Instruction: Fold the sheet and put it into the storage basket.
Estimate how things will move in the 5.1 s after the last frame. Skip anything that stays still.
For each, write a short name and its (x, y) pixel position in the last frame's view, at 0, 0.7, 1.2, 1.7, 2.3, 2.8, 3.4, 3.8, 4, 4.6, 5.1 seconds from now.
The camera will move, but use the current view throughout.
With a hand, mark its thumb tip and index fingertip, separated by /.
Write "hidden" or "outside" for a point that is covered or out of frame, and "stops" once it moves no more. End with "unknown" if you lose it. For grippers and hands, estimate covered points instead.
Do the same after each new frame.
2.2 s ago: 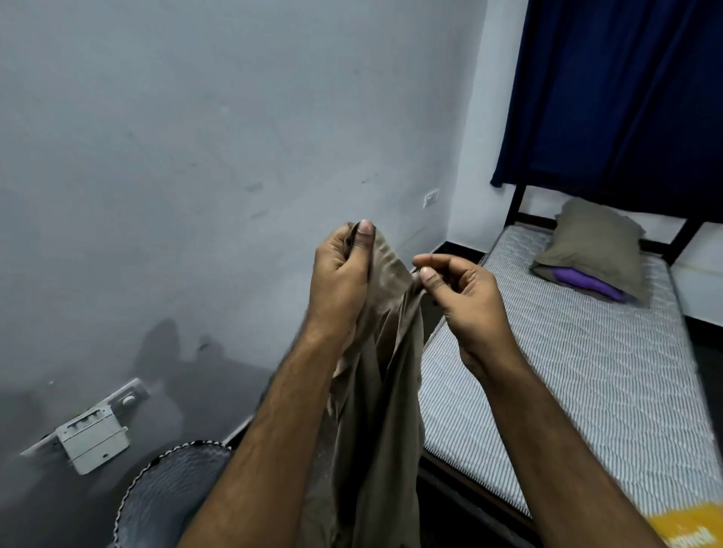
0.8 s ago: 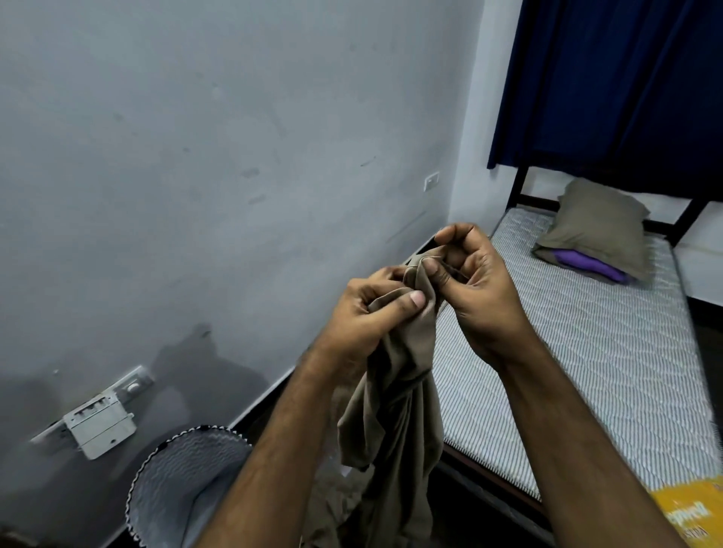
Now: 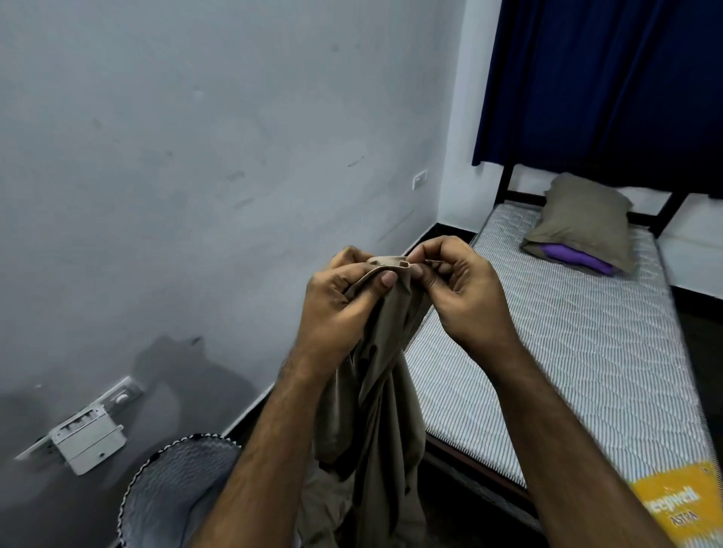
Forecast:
olive-khaki bed sheet: (376, 401) (379, 401) (378, 406) (383, 407) (388, 417) (404, 353) (343, 296) (355, 321) (358, 343) (403, 349) (399, 339)
left hand: (389, 275)/(397, 267) (395, 279)/(397, 278) (393, 280)/(392, 281) (403, 284)/(404, 282) (430, 320)/(408, 345) (395, 272)/(368, 299) (286, 225)/(283, 226) (289, 263)/(282, 275) (281, 305)/(275, 315) (374, 340)/(371, 324) (346, 317)/(341, 296)
right hand: (409, 267)/(408, 262) (417, 267)/(414, 264) (416, 268)/(423, 259) (410, 270)/(410, 273) (428, 233)/(421, 231) (454, 118)/(444, 125) (466, 84)/(455, 90) (450, 100)/(437, 103) (389, 118)/(379, 123) (403, 128)/(397, 131) (424, 140)/(416, 141)

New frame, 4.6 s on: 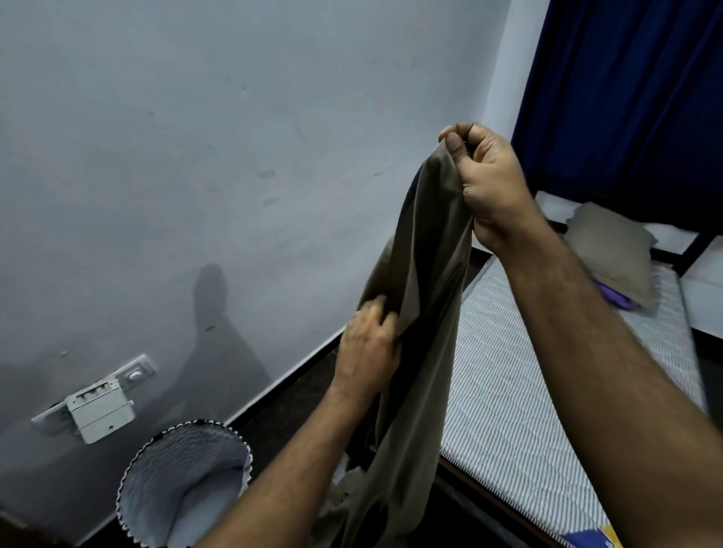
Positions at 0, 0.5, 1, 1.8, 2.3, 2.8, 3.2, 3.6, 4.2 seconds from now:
olive-khaki bed sheet: (420, 350) (417, 341) (423, 352) (390, 365) (362, 372) (375, 338) (395, 335) (415, 341) (399, 347)
left hand: (391, 341)/(389, 325) (365, 316)/(361, 295) (374, 312)/(385, 313) (319, 299)/(316, 300) (328, 218)/(314, 201) (386, 194)/(389, 174) (363, 247)/(364, 234) (393, 269)/(395, 265) (373, 270)/(383, 262)
right hand: (444, 139)/(439, 142) (463, 152)/(455, 153) (467, 167)/(459, 171) (467, 188)/(462, 190) (427, 250)/(405, 268) (409, 203)/(395, 197) (424, 169)/(411, 168) (423, 168)/(409, 165) (405, 177)/(395, 181)

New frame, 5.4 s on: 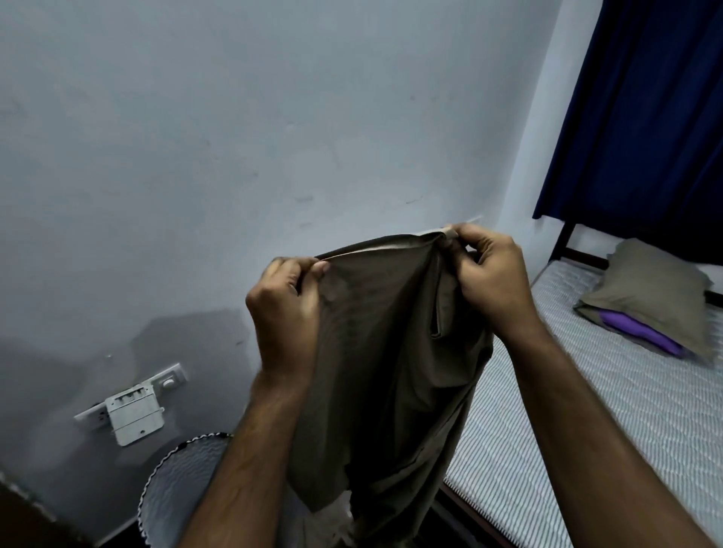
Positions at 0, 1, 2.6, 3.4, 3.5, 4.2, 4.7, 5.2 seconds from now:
olive-khaki bed sheet: (390, 373) (387, 376) (384, 407) (409, 433) (407, 426) (390, 437) (387, 446) (383, 444)
left hand: (320, 265)/(317, 271) (307, 288)/(313, 304) (323, 238)/(335, 241) (315, 324)/(308, 313) (361, 305)/(347, 300) (401, 326)/(400, 321) (426, 338)/(417, 350) (416, 314)/(421, 325)
right hand: (441, 233)/(434, 238) (443, 230)/(436, 247) (390, 344)/(383, 355) (412, 308)/(425, 308) (405, 310)/(417, 310) (413, 296)/(403, 305) (415, 311)/(412, 303) (406, 319)/(408, 309)

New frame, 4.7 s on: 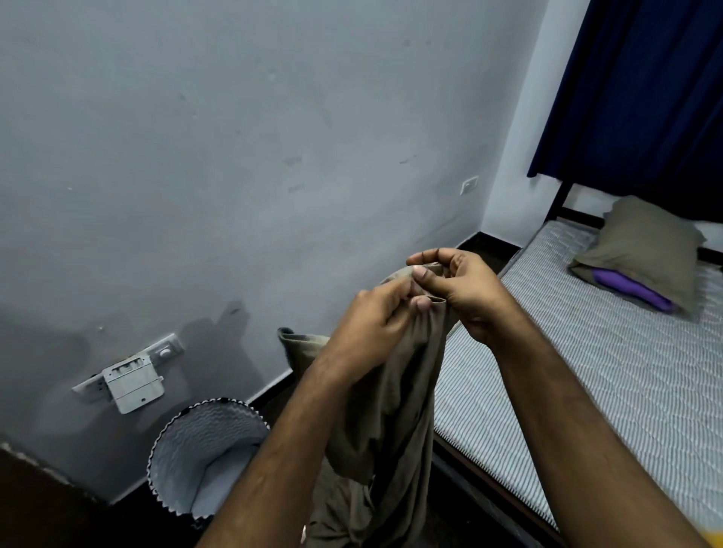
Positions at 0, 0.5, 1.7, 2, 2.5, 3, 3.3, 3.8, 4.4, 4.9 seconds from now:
olive-khaki bed sheet: (386, 407) (383, 406) (395, 404) (408, 416) (405, 349) (356, 327) (322, 318) (239, 303) (303, 279) (332, 277)
left hand: (425, 299)/(416, 312) (415, 274)/(420, 286) (430, 332)/(395, 307) (459, 365)/(455, 353) (375, 326)/(353, 317) (283, 247)/(258, 234) (224, 206)/(196, 173) (86, 117)/(82, 92) (95, 98)/(98, 99) (209, 118)/(231, 141)
right hand: (413, 272)/(410, 264) (404, 280)/(406, 269) (440, 256)/(436, 244) (441, 243)/(435, 239) (459, 195)/(449, 188) (471, 204)/(464, 182) (433, 193)/(423, 170) (334, 219)/(338, 199) (368, 114)/(347, 111) (400, 143)/(388, 136)

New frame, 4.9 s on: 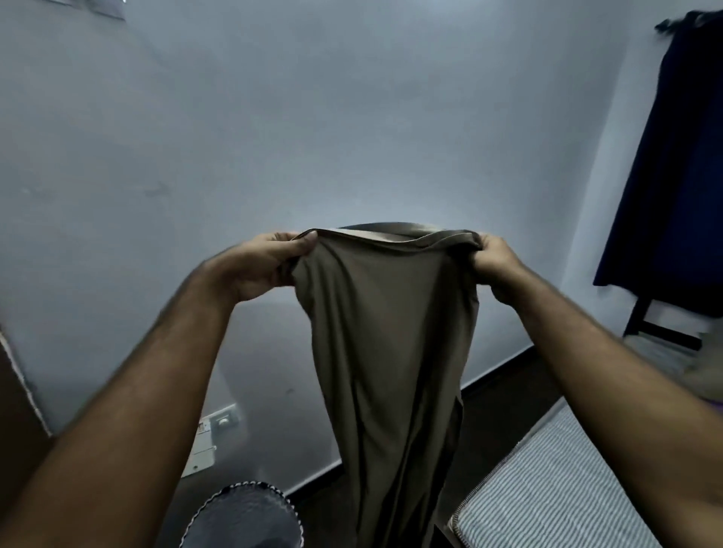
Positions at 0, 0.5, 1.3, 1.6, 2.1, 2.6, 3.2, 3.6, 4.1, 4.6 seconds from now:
olive-khaki bed sheet: (390, 367) (399, 372) (352, 404) (346, 392) (410, 383) (447, 350) (380, 340) (362, 367) (372, 380) (384, 344)
left hand: (321, 245)/(328, 256) (311, 246)/(315, 251) (284, 239)/(290, 253) (233, 255)/(295, 279) (376, 343)/(388, 346) (386, 185)/(403, 205) (289, 195)/(316, 203) (257, 232)/(282, 238) (309, 301)/(314, 296) (313, 278)/(317, 292)
right hand: (455, 260)/(445, 254) (476, 247)/(471, 254) (397, 355)/(401, 347) (379, 305)/(388, 314) (410, 276)/(404, 286) (508, 261)/(493, 260) (455, 273)/(439, 267) (398, 322)/(388, 327) (394, 305)/(388, 308) (405, 258)/(401, 267)

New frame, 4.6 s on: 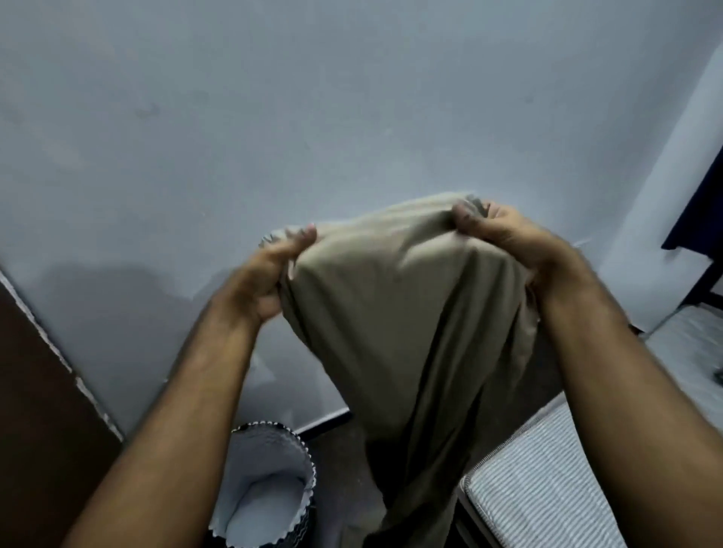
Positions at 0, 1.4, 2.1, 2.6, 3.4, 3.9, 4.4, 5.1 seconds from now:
olive-khaki bed sheet: (412, 328) (383, 372) (412, 397) (399, 388) (425, 436) (422, 450) (413, 462) (422, 442)
left hand: (325, 235)/(329, 254) (276, 216)/(332, 240) (362, 310)/(373, 315) (337, 254)/(368, 259) (377, 320)/(391, 321) (391, 440)/(385, 401) (356, 370)/(363, 375) (323, 357)/(345, 358)
right hand: (453, 215)/(444, 226) (459, 227)/(431, 254) (489, 262)/(482, 267) (525, 320)/(465, 330) (475, 342)/(456, 343) (488, 371)/(480, 373) (525, 396)/(476, 392) (500, 374)/(473, 382)

